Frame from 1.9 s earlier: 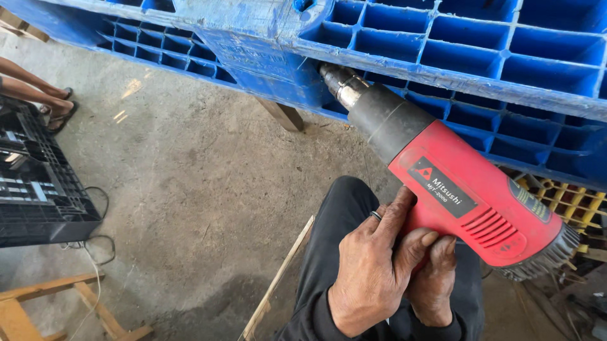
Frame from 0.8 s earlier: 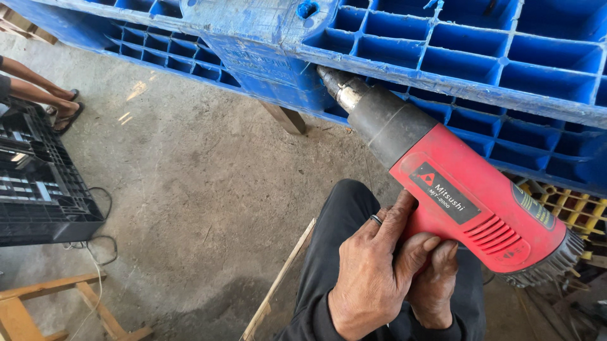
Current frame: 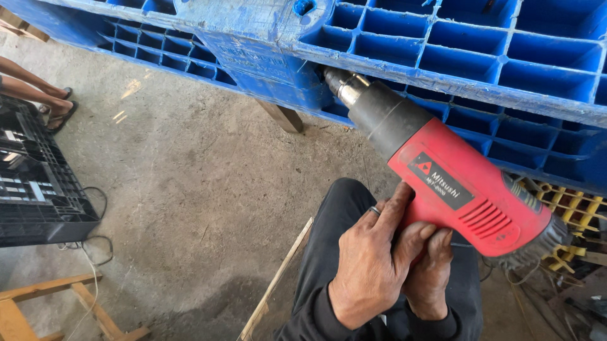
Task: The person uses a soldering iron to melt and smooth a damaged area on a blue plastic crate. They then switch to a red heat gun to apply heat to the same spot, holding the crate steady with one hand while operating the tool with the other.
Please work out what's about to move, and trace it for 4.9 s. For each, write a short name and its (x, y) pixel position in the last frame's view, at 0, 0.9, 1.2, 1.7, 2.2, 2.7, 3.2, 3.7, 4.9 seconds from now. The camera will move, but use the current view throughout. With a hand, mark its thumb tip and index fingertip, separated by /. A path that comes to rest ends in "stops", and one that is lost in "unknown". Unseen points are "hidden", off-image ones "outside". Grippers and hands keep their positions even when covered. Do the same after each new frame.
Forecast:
red heat gun: (444, 171) (439, 169) (444, 164) (449, 158) (458, 151) (452, 150) (451, 154) (454, 148) (459, 149)
left hand: (430, 229)/(405, 180) (412, 224)/(401, 178) (412, 221)/(404, 172) (415, 216)/(406, 168) (420, 211)/(414, 164) (416, 208)/(410, 163) (415, 213)/(409, 166) (420, 207)/(409, 160) (439, 216)/(418, 164)
right hand: (455, 238)/(422, 202) (436, 247)/(403, 219) (439, 245)/(405, 217) (439, 238)/(405, 216) (446, 237)/(404, 206) (443, 235)/(403, 209) (441, 237)/(402, 209) (451, 229)/(428, 176) (476, 218)/(441, 168)

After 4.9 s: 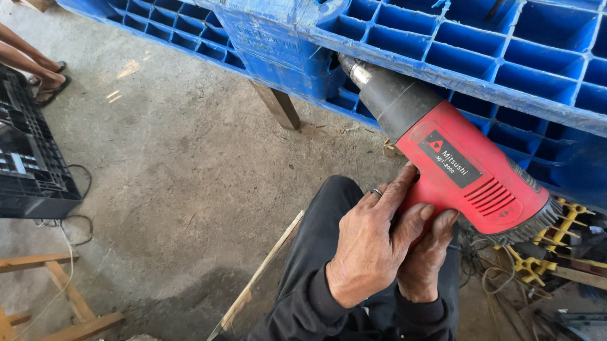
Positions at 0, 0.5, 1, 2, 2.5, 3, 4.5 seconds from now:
red heat gun: (451, 152) (451, 154) (452, 160) (448, 165) (446, 165) (447, 163) (425, 174)
left hand: (428, 210)/(412, 161) (429, 217)/(411, 166) (430, 223)/(412, 169) (428, 225)/(411, 175) (425, 223)/(409, 172) (419, 220)/(407, 171) (389, 225)/(393, 182)
right hand: (460, 216)/(432, 170) (461, 221)/(431, 177) (462, 226)/(437, 181) (461, 230)/(436, 186) (458, 231)/(427, 185) (452, 233)/(424, 184) (414, 248)/(391, 214)

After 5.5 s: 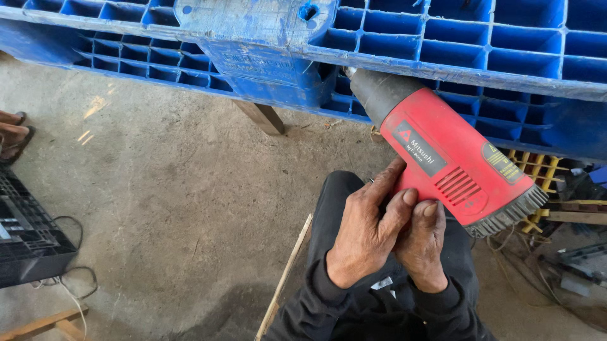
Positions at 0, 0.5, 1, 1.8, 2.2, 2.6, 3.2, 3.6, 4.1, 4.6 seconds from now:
red heat gun: (432, 138) (455, 123) (450, 108) (446, 110) (454, 118) (454, 118) (451, 119) (450, 120) (444, 136) (444, 137)
left hand: (412, 192)/(404, 156) (429, 184)/(416, 142) (429, 167)/(413, 129) (429, 170)/(409, 131) (435, 181)/(413, 141) (437, 182)/(415, 141) (435, 180)/(413, 140) (435, 181)/(411, 142) (432, 193)/(411, 154) (431, 195)/(410, 156)
right hand: (434, 212)/(402, 185) (458, 197)/(430, 154) (462, 175)/(433, 133) (458, 172)/(422, 134) (466, 182)/(429, 144) (467, 182)/(432, 144) (465, 178)/(433, 143) (465, 179)/(429, 143) (460, 199)/(421, 163) (460, 202)/(422, 166)

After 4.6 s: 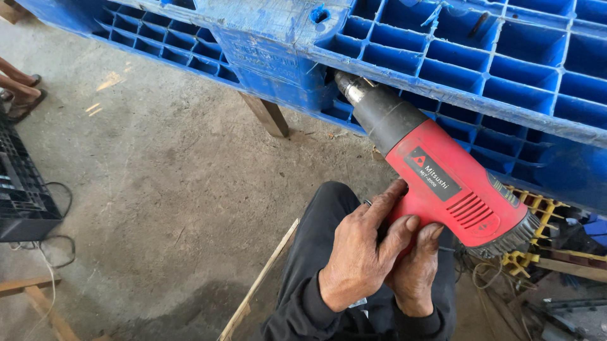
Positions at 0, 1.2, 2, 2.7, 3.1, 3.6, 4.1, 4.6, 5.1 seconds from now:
red heat gun: (437, 165) (441, 159) (454, 142) (446, 160) (443, 161) (442, 166) (444, 171) (446, 167) (408, 175)
left hand: (414, 220)/(400, 178) (418, 217)/(406, 173) (429, 197)/(415, 155) (429, 219)/(413, 173) (428, 222)/(410, 176) (426, 222)/(408, 177) (429, 226)/(410, 182) (425, 226)/(408, 183) (405, 233)/(388, 193)
right hand: (444, 233)/(413, 191) (449, 232)/(418, 187) (459, 205)/(431, 165) (460, 222)/(427, 184) (459, 225)/(425, 186) (457, 225)/(423, 188) (459, 229)/(424, 193) (455, 230)/(420, 194) (431, 242)/(397, 208)

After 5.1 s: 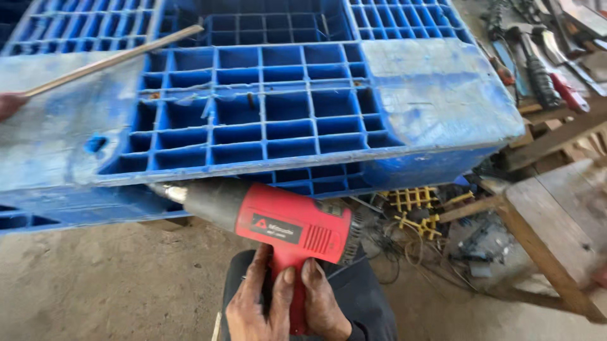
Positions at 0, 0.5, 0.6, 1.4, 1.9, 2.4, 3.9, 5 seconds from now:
red heat gun: (273, 218) (284, 216) (289, 211) (286, 210) (284, 211) (283, 206) (281, 201) (277, 192)
left hand: (288, 271)/(263, 242) (287, 268)/(266, 241) (286, 269)/(264, 240) (279, 266)/(256, 231) (275, 267)/(253, 232) (275, 264)/(254, 228) (271, 259)/(254, 223) (271, 250)/(250, 219)
right hand: (315, 264)/(284, 247) (320, 261)/(290, 241) (320, 260)/(293, 238) (320, 255)/(295, 233) (317, 259)/(293, 234) (315, 256)/(288, 240) (312, 252)/(286, 232) (308, 238)/(288, 213)

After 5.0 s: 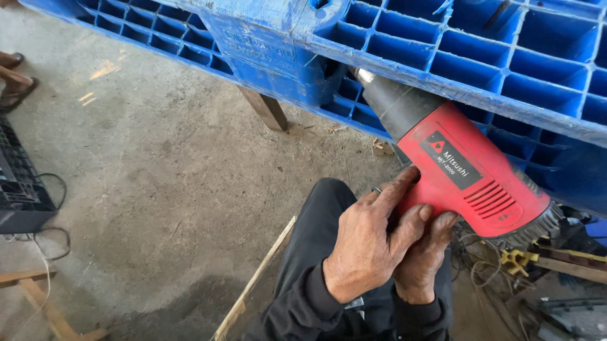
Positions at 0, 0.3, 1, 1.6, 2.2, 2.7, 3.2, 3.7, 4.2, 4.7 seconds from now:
red heat gun: (452, 152) (453, 157) (453, 165) (447, 170) (421, 199) (429, 195) (435, 184) (435, 181) (437, 178) (438, 169)
left hand: (424, 212)/(411, 167) (430, 219)/(415, 173) (438, 229)/(418, 184) (435, 234)/(414, 186) (406, 239)/(394, 205) (413, 236)/(399, 201) (419, 232)/(402, 189) (418, 228)/(400, 188) (421, 225)/(403, 187) (419, 217)/(404, 180)
right hand: (458, 220)/(431, 179) (462, 223)/(429, 181) (465, 228)/(424, 189) (432, 228)/(412, 200) (420, 260)/(387, 213) (430, 252)/(399, 212) (442, 240)/(410, 205) (443, 236)/(411, 202) (445, 231)/(411, 200) (438, 222)/(417, 198)

